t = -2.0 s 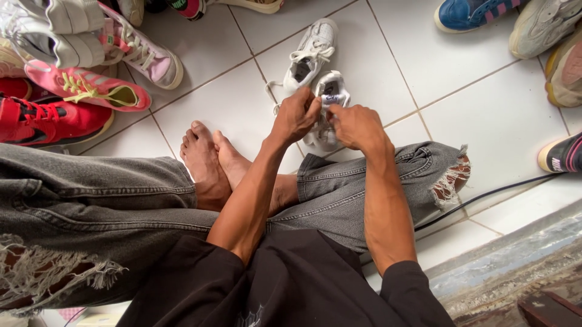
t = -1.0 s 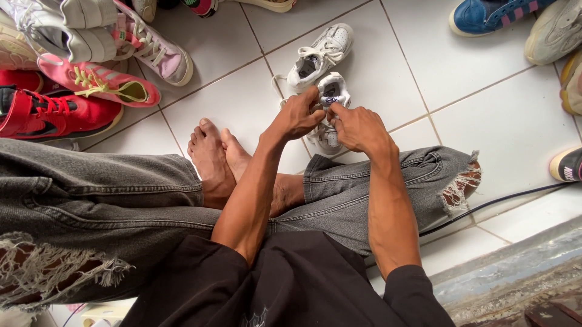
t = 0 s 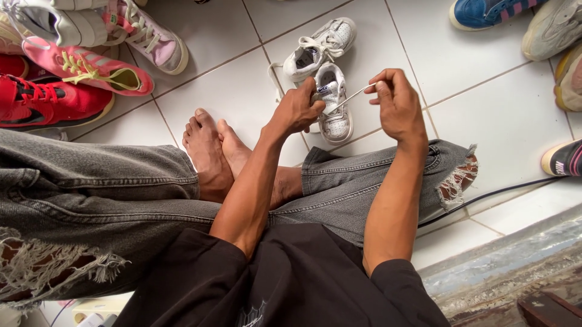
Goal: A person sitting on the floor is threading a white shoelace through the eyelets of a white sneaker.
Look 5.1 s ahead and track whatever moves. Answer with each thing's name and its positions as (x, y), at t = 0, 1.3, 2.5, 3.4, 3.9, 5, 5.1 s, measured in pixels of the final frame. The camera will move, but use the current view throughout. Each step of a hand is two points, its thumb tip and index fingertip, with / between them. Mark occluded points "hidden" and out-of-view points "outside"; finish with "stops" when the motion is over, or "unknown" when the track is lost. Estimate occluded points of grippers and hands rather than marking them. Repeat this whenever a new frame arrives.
white shoelace: (338, 106) (330, 118) (282, 104) (281, 105) (280, 106) (336, 115) (336, 115)
left hand: (324, 103)/(317, 103) (331, 105)/(333, 109) (332, 107)/(334, 113) (331, 107)/(342, 111) (333, 109)/(342, 112) (332, 117)/(340, 100) (332, 117)/(340, 101)
right hand: (382, 82)/(376, 81) (343, 108)/(348, 126) (345, 102)/(349, 114) (344, 119)/(349, 111) (345, 119)/(348, 112) (343, 118)/(346, 122) (345, 121)/(346, 124)

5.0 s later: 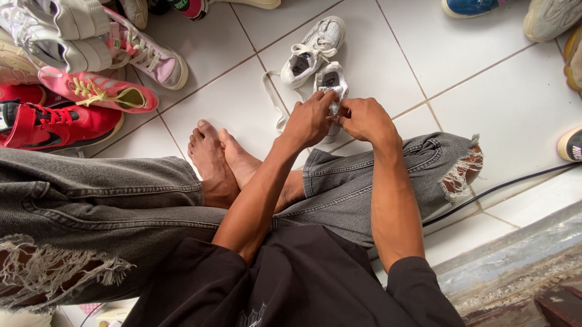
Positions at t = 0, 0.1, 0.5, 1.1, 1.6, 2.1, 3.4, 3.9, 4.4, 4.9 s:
white shoelace: (333, 116) (333, 116) (342, 117) (329, 119) (331, 116) (345, 120) (342, 105) (343, 96) (324, 112) (326, 123)
left hand: (330, 118)/(336, 101) (330, 118)/(336, 101) (328, 117)/(335, 99) (333, 139)/(311, 104) (344, 123)/(315, 110) (339, 124)/(311, 112) (334, 126)/(306, 118) (328, 90)/(340, 88) (332, 85)/(329, 76) (312, 113)/(310, 112)
right hand: (340, 118)/(344, 121) (342, 121)/(344, 124) (358, 122)/(363, 131) (335, 119)/(345, 126) (339, 114)/(350, 128) (390, 95)/(396, 111) (373, 90)/(378, 104) (374, 73)/(372, 89) (340, 97)/(345, 116) (323, 109)/(323, 112)

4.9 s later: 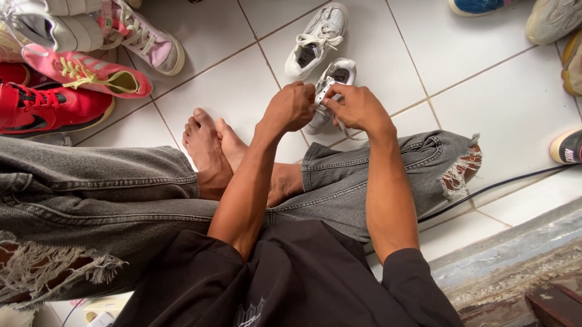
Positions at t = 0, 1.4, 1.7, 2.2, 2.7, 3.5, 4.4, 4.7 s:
white shoelace: (327, 116) (347, 99) (342, 89) (342, 106) (345, 90) (338, 99) (337, 79) (316, 66)
left hand: (313, 106)/(312, 104) (350, 98)/(360, 81) (331, 98)/(332, 101) (335, 85)/(330, 100) (346, 99)/(341, 106) (349, 93)/(349, 91) (336, 55)/(335, 57) (252, 14)/(251, 9)
right hand: (326, 102)/(325, 105) (370, 97)/(350, 84) (393, 96)/(385, 81) (382, 69)/(372, 79) (346, 86)/(348, 89) (340, 105)/(343, 104) (347, 83)/(330, 93) (343, 95)/(337, 101)

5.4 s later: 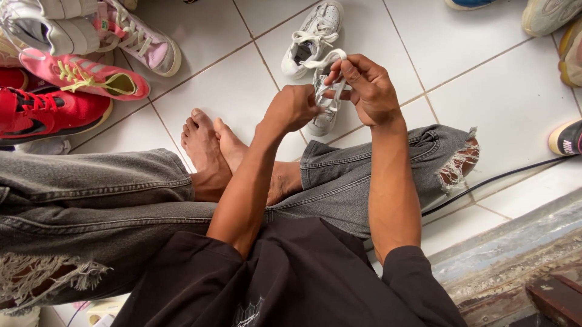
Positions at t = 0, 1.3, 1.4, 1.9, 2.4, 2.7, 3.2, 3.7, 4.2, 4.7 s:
white shoelace: (335, 77) (337, 78) (335, 79) (325, 99) (336, 103) (334, 102) (335, 104) (338, 90) (364, 94) (324, 81)
left hand: (319, 109)/(310, 109) (321, 99)/(315, 104) (315, 93)/(314, 102) (263, 54)/(242, 42) (324, 113)/(322, 111) (322, 114)/(320, 112) (320, 114)/(324, 113) (329, 101)/(329, 98) (348, 110)/(341, 115) (319, 66)/(320, 75)
right hand: (344, 64)/(333, 68) (350, 71)/(339, 73) (356, 67)/(349, 65) (362, 82)/(371, 77) (337, 112)/(348, 112) (344, 111)/(348, 114) (345, 111)/(348, 115) (344, 92)/(346, 93) (395, 50)/(386, 51) (330, 97)/(328, 89)

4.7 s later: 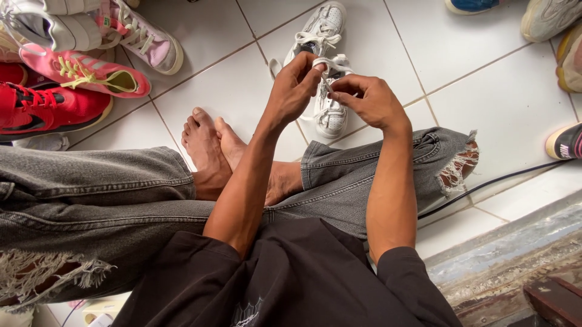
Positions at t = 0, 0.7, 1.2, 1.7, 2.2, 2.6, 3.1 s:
white shoelace: (326, 80) (327, 85) (338, 100) (357, 91) (346, 107) (331, 111) (326, 112)
left hand: (321, 65)/(322, 74) (295, 44)/(309, 51) (333, 57)/(345, 59) (362, 92)/(365, 96) (331, 90)/(330, 80) (334, 90)/(329, 83) (317, 90)/(322, 83)
right hand: (331, 96)/(329, 88) (351, 117)/(356, 118) (371, 92)/(372, 89) (364, 76)/(362, 77) (367, 80)/(367, 73) (341, 98)/(340, 97) (336, 101)/(333, 100)

